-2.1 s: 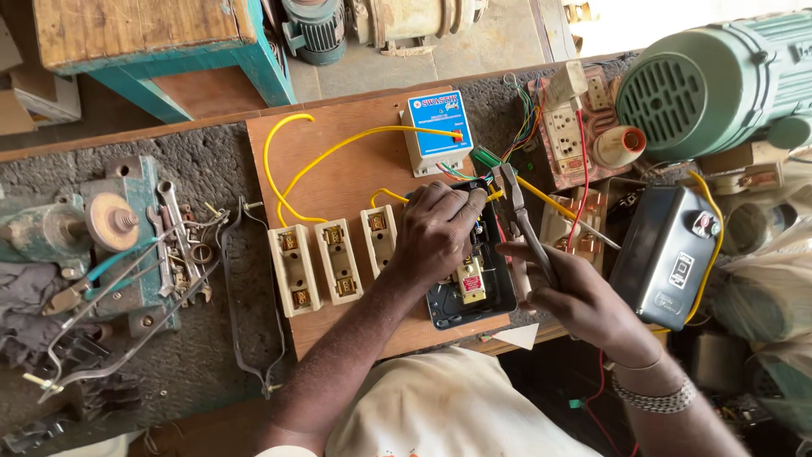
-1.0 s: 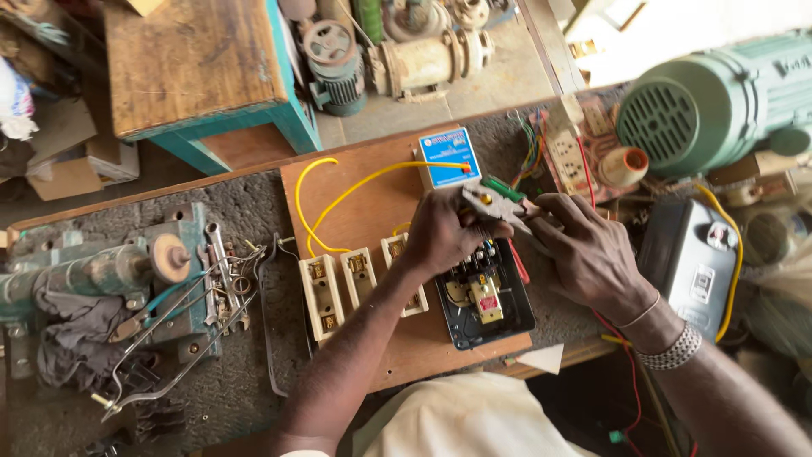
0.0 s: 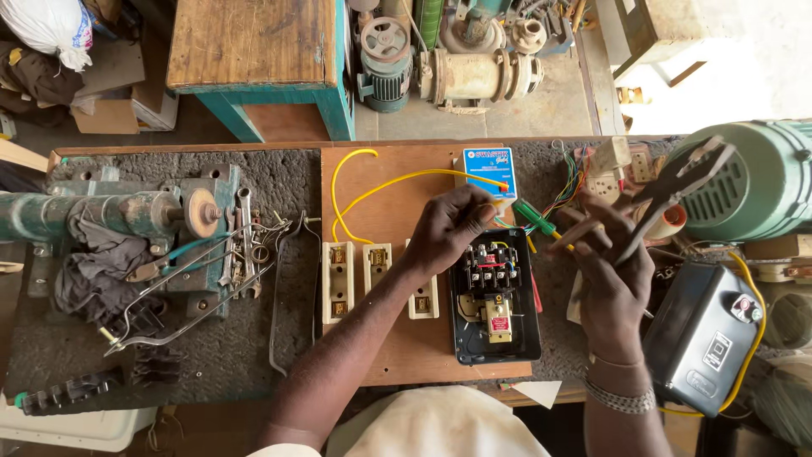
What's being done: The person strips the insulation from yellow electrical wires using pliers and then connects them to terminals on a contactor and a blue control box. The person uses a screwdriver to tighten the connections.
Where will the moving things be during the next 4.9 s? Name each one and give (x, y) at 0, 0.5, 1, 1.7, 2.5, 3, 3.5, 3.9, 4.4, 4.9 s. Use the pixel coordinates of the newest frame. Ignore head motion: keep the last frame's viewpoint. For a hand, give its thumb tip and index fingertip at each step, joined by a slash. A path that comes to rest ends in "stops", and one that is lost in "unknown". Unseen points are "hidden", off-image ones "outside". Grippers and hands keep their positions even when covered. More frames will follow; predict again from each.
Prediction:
metal pliers: (660, 197) (681, 266) (539, 291) (481, 282) (458, 289) (456, 288) (464, 281) (479, 273) (475, 258) (488, 268)
short yellow wire: (492, 203) (476, 238) stops
long yellow wire: (403, 178) (425, 174) (326, 278) (385, 261) (386, 278) (384, 275) (375, 250) (392, 239) (380, 238) (395, 226)
left hand: (492, 208)/(490, 212) (481, 173)/(476, 152) (358, 310)/(350, 297) (406, 264)/(414, 245) (434, 289)/(428, 279) (427, 286)/(422, 275) (429, 292)/(432, 281) (451, 283)/(447, 285) (446, 256)/(445, 251) (459, 280)/(453, 281)
right hand: (583, 248)/(593, 204) (617, 307)/(621, 273) (524, 357)/(509, 319) (477, 348)/(460, 305) (484, 355)/(447, 306) (482, 352)/(443, 309) (464, 276)/(460, 252) (480, 278)/(474, 251) (479, 297)/(473, 287) (490, 276)/(484, 243)

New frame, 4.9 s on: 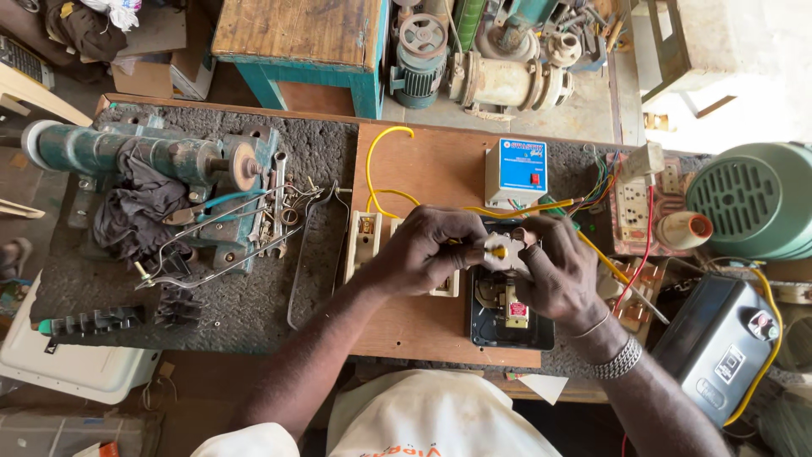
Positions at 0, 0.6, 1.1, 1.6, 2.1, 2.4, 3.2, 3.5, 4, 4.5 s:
metal pliers: (511, 251) (497, 249) (498, 262) (491, 257) (508, 257) (515, 260) (537, 233) (520, 256) (549, 256) (570, 236)
long yellow wire: (421, 208) (406, 222) (417, 222) (403, 230) (423, 223) (424, 220) (433, 204) (415, 223) (432, 237) (467, 231)
left hand: (485, 254)/(479, 255) (473, 235)/(472, 236) (481, 257)/(468, 258) (472, 244)/(463, 244) (485, 303)/(476, 245) (493, 251)/(488, 237) (507, 222)/(508, 205) (472, 262)/(500, 261) (521, 305)/(520, 248) (544, 260)/(510, 246)
right hand: (512, 260)/(512, 226) (498, 287)/(496, 266) (503, 279)/(509, 256) (500, 298)/(494, 276) (504, 274)/(520, 250) (508, 284)/(514, 250) (503, 258)/(508, 225) (515, 225)/(520, 205) (536, 266)/(557, 247) (515, 280)/(511, 257)

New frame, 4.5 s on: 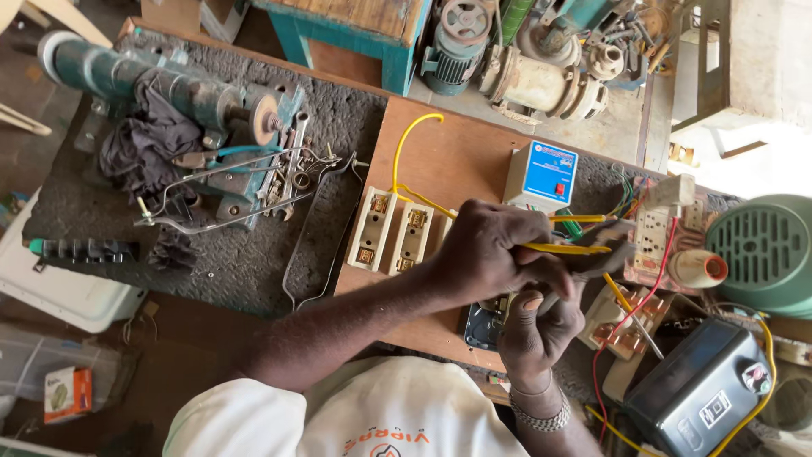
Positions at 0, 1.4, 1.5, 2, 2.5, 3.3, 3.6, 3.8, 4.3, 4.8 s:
metal pliers: (594, 256) hidden hidden hidden hidden (546, 269) (539, 269) (540, 267) (537, 270) (550, 281)
long yellow wire: (488, 231) (436, 264) (442, 264) (457, 188) (446, 219) (463, 239) (451, 242) (445, 244) (444, 245) (457, 244)
left hand: (562, 275)/(531, 255) (432, 286)/(445, 270) (430, 276)/(448, 264) (484, 194)/(491, 178) (486, 204)/(492, 200) (507, 248)/(523, 239) (496, 249)/(512, 238) (489, 247)/(506, 232) (495, 250)/(512, 238) (524, 268)/(519, 265)
right hand: (529, 290)/(527, 265) (557, 267)/(548, 244) (534, 242)/(527, 222) unknown

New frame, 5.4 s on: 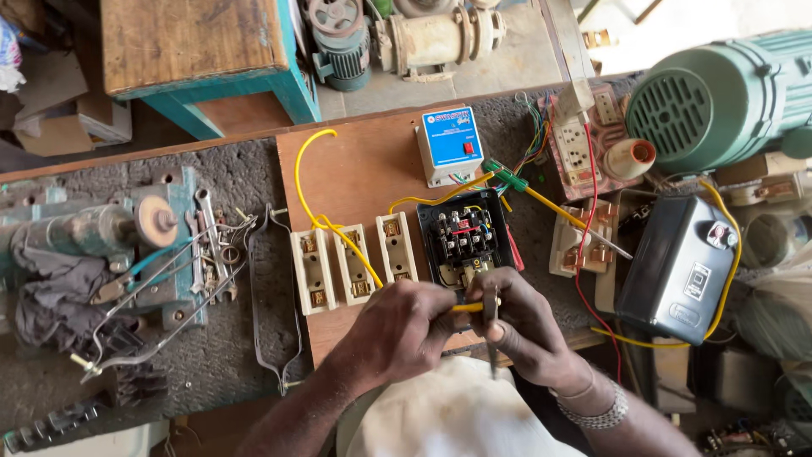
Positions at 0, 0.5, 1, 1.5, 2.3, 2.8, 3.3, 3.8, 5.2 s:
metal pliers: (490, 320) (468, 281) hidden hidden (527, 284) (520, 317) (530, 306) (523, 295) (442, 267)
long yellow wire: (378, 284) (374, 237) (305, 199) (273, 156) (251, 125) (309, 87) (366, 121) (386, 139) (382, 168)
curved yellow wire: (297, 175) (297, 175) (297, 175) (297, 175) (297, 175) (297, 175) (297, 175) (297, 175) (351, 252)
left hand: (455, 322)/(447, 318) (395, 314)/(424, 297) (302, 295)/(314, 305) (274, 227)/(287, 236) (277, 166)/(284, 107) (366, 79)/(372, 54) (406, 92)/(415, 69) (423, 69)/(423, 65) (389, 252)/(381, 221)
right hand: (490, 330)/(479, 298) (464, 246)/(445, 238) (426, 318)/(409, 317) (614, 321)/(598, 276) (512, 352)/(503, 318) (503, 363)/(502, 303) (514, 356)/(505, 289) (512, 349)/(509, 298) (448, 336)/(426, 292)

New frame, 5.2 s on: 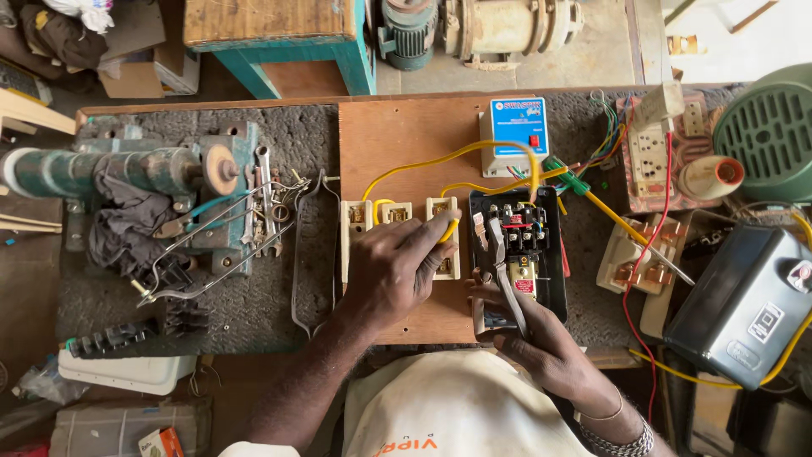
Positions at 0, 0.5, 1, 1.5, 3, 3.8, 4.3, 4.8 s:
metal pliers: (500, 267) (492, 269) (489, 276) (503, 260) (474, 242) (483, 245) (475, 243) (484, 247)
curved yellow wire: (412, 236) (395, 211) (404, 248) (421, 250) (400, 240) stops
left hand: (453, 242)/(450, 209) (381, 223)/(399, 201) (436, 257)/(449, 250) (464, 250)/(463, 236) (440, 249)/(443, 239) (455, 249)/(457, 247) (454, 244)/(446, 247) (459, 250)/(458, 253)
right hand: (496, 340)/(478, 290) (490, 339)/(475, 292) (489, 343)/(476, 293) (493, 332)/(484, 277) (487, 244)/(482, 221) (509, 274)/(491, 236) (508, 290)/(481, 246) (514, 289)/(496, 248)

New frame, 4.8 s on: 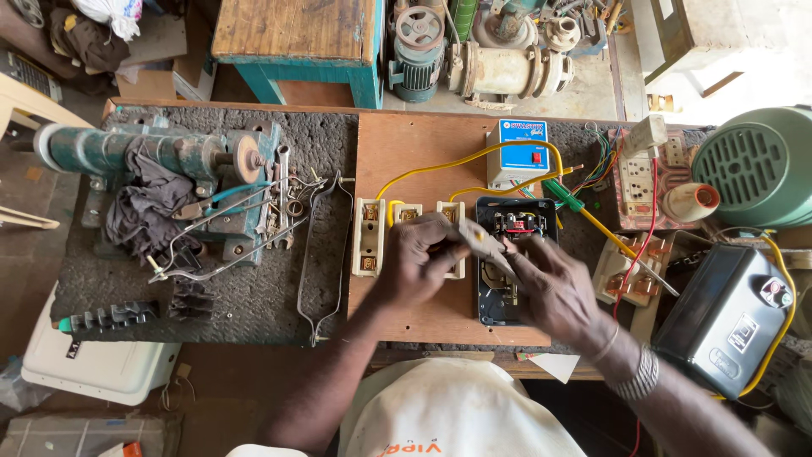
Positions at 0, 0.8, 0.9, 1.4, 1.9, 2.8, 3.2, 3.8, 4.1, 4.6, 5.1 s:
metal pliers: (488, 249) (485, 252) (484, 253) (474, 249) (489, 232) (496, 207) (455, 215) (466, 198) (497, 194) (700, 210) (527, 258)
curved yellow wire: (409, 236) (394, 242) (394, 244) (414, 239) (432, 225) (438, 199) (407, 217) (417, 201) (450, 199) (446, 221) (441, 238)
left hand: (467, 246)/(467, 249) (456, 247)/(457, 243) (456, 247)/(457, 247) (448, 261)/(452, 264) (493, 234)/(468, 223) (465, 193)/(472, 178) (425, 221)/(425, 229) (482, 219)/(458, 199) (494, 206)/(456, 209) (489, 201)/(501, 205) (481, 251)/(504, 232)
right hand: (515, 290)/(500, 249) (515, 309)/(489, 272) (515, 306)/(497, 280) (503, 258)/(498, 238) (491, 267)/(489, 241) (493, 225)/(487, 205) (468, 196)/(454, 179) (462, 230)/(458, 203) (471, 245)/(470, 236) (694, 241)/(699, 208) (524, 308)/(512, 294)

